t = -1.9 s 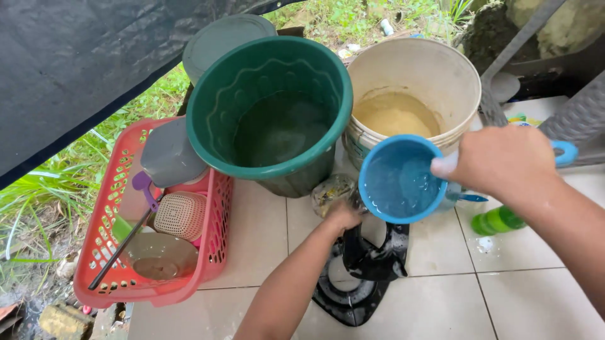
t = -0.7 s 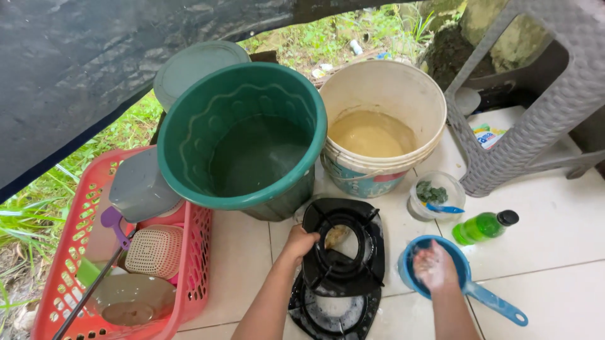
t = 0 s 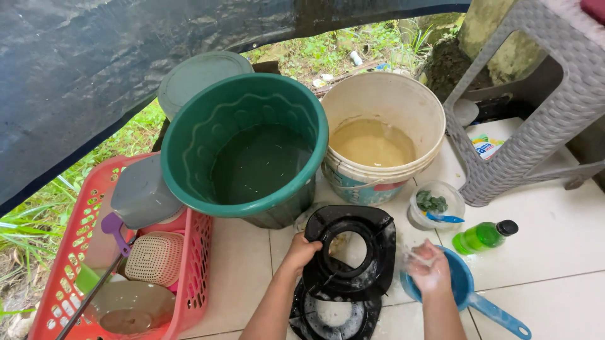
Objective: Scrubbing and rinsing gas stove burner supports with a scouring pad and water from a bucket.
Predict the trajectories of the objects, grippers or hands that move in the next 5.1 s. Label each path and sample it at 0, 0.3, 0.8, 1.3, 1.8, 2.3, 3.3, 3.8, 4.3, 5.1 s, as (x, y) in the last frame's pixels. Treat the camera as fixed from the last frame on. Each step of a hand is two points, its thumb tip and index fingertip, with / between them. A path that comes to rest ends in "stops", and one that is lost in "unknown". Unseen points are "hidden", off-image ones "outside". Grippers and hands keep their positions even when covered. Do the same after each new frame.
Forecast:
black stove burner support: (349, 251) (341, 244) (355, 244) (381, 241) (371, 247) (337, 268) (326, 262) (319, 264) (327, 269) (371, 286)
left hand: (322, 245)/(326, 238) (314, 242)/(320, 236) (324, 240)/(331, 233) (349, 238)/(357, 228) (351, 230)/(361, 227) (370, 278)/(379, 265) (355, 267)/(368, 254) (353, 266)/(364, 255) (360, 277)/(372, 263) (390, 295)/(397, 289)
right hand: (427, 243)/(419, 243) (438, 238)/(429, 235) (380, 211)/(381, 196) (400, 196)/(430, 189) (396, 217)/(395, 213) (378, 236)/(380, 237) (413, 229)/(415, 223) (414, 227)/(418, 233) (413, 233)/(414, 232) (384, 244)/(388, 216)

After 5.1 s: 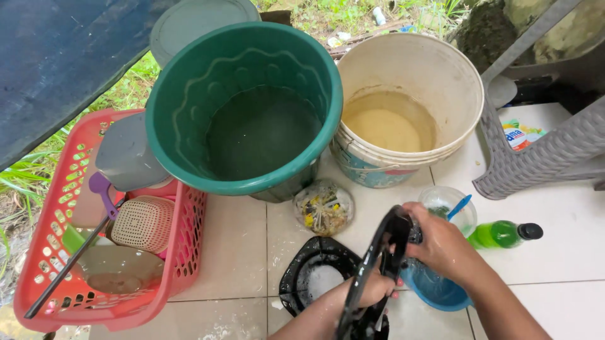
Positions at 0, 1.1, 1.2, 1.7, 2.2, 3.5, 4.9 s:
black stove burner support: (376, 274) (368, 271) (368, 271) (379, 270) (366, 265) (373, 269) (374, 271)
steel wool scouring pad: (414, 233) (403, 252) (401, 246) (411, 251) (442, 238) (415, 244) (432, 236)
left hand: (396, 286)/(403, 280) (392, 286)/(398, 273) (393, 286)/(400, 274) (393, 282)/(400, 264) (406, 282)/(415, 280) (402, 278)/(406, 273) (405, 275)/(414, 263)
right hand: (399, 240)/(407, 209) (402, 253)/(402, 249) (399, 254)/(404, 249) (406, 254)/(405, 245) (444, 229)/(441, 219) (410, 252)/(414, 244) (406, 239)/(429, 231)

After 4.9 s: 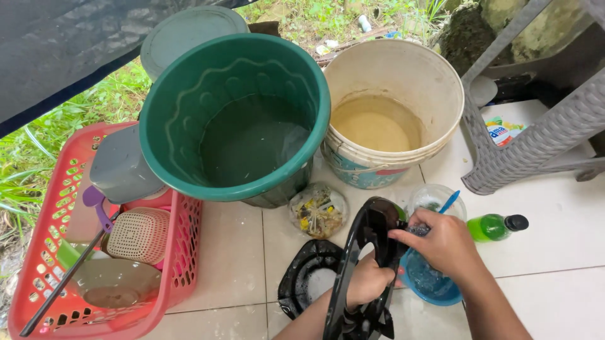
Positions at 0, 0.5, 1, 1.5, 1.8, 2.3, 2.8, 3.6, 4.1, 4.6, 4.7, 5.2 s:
black stove burner support: (366, 270) (361, 269) (337, 258) (347, 262) stops
steel wool scouring pad: (419, 231) (427, 239) (400, 256) (401, 242) (383, 238) (389, 239) (392, 240) (388, 238) (404, 240) (393, 238) (384, 237) hidden
left hand: (395, 272)/(404, 260) (393, 271)/(400, 263) (383, 270)/(392, 266) (392, 270)/(406, 262) (398, 263)/(406, 250) (399, 258)/(403, 253) (402, 262)/(408, 253) (399, 262)/(407, 256) (396, 267)/(407, 259) (402, 265)/(414, 254) (404, 258)/(414, 251) (404, 261)/(411, 246)
right hand: (395, 235)/(416, 228) (417, 217)/(423, 224) (388, 256)/(396, 242) (405, 246)/(407, 236) (386, 243)/(383, 238) (387, 244)/(384, 238) (383, 240)/(384, 235) (385, 237)/(386, 229) (397, 234)/(401, 228) (394, 244)/(395, 232) (388, 244)/(387, 232) (387, 238)/(387, 227)

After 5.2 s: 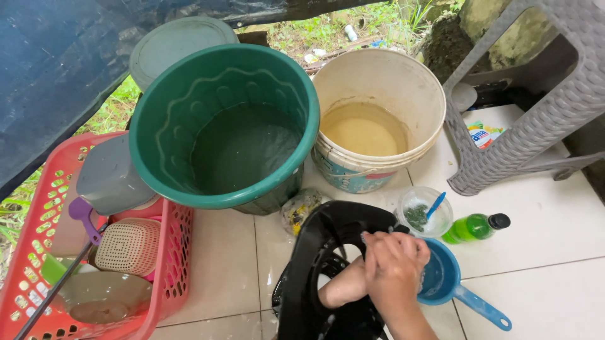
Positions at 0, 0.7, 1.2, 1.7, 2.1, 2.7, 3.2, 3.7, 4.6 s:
black stove burner support: (337, 271) (331, 268) (320, 270) (336, 281) (339, 276) (348, 276) (348, 273) (327, 268) (328, 260)
steel wool scouring pad: hidden hidden (437, 278) (387, 243) (391, 246) (396, 245) (392, 251) (425, 215) (422, 211)
left hand: (389, 268)/(396, 253) (379, 267)/(389, 260) (370, 283)/(397, 274) (384, 277)/(397, 264) (383, 281)/(398, 263) (382, 280)/(393, 274) (378, 275)/(389, 271) (373, 274)/(383, 270) (361, 267)/(374, 267)
right hand: (371, 246)/(370, 235) (353, 263)/(347, 254) (450, 259)/(447, 252) (388, 247)/(390, 242) (383, 244)/(388, 241) (387, 243)/(392, 241) (380, 239)/(384, 242) (465, 201)/(473, 195) (446, 239)/(434, 236)

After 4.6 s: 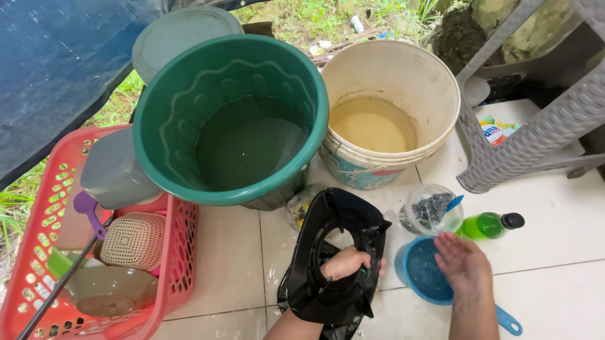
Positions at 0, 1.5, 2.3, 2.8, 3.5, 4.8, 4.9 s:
blue plastic water dipper: (430, 270) (430, 270) (430, 270) (430, 270) (439, 275) (366, 116) (365, 123)
black stove burner support: (337, 257) (344, 228) (343, 223) (361, 243) (348, 243) (387, 244) (396, 238)
left hand: (370, 265)/(384, 265) (371, 229)/(384, 227) (363, 228)/(365, 224) (338, 228)/(332, 188) (333, 231)/(331, 188) (384, 223)/(384, 180) (384, 218)/(378, 175)
right hand: (458, 238)/(446, 234) (412, 224)/(389, 219) (421, 221)/(411, 216) (437, 215)/(421, 221) (461, 280)/(472, 300) (387, 129)/(384, 144) (380, 135)/(376, 152)

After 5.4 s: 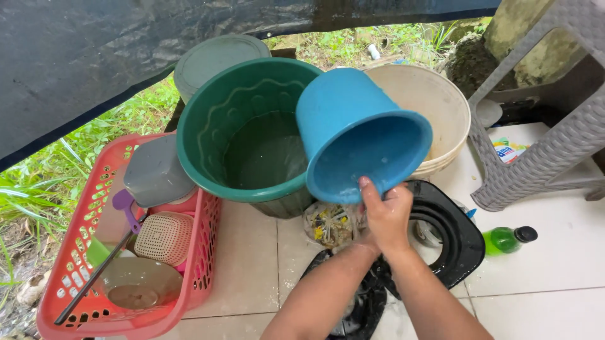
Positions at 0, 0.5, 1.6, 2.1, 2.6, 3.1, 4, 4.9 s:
blue plastic water dipper: (364, 140) (356, 162) (428, 90) (394, 142) (368, 153) (383, 102) (423, 221) (450, 298)
black stove burner support: (425, 236) (387, 262) (371, 224) (356, 234) (359, 229) (361, 239) (379, 261) (370, 256)
left hand: (392, 196)/(399, 182) (383, 234)/(381, 205) (352, 222)/(356, 187) (334, 231)/(329, 196) (338, 227)/(332, 194) (338, 228)/(322, 192) (368, 240)/(363, 201) (353, 236)/(336, 205)
right hand: (363, 181)/(361, 190) (372, 204)/(382, 208) (437, 153)/(450, 138) (401, 151)/(402, 152) (383, 174)/(389, 168) (412, 131)/(419, 135) (498, 254)/(513, 241) (489, 315)/(504, 337)

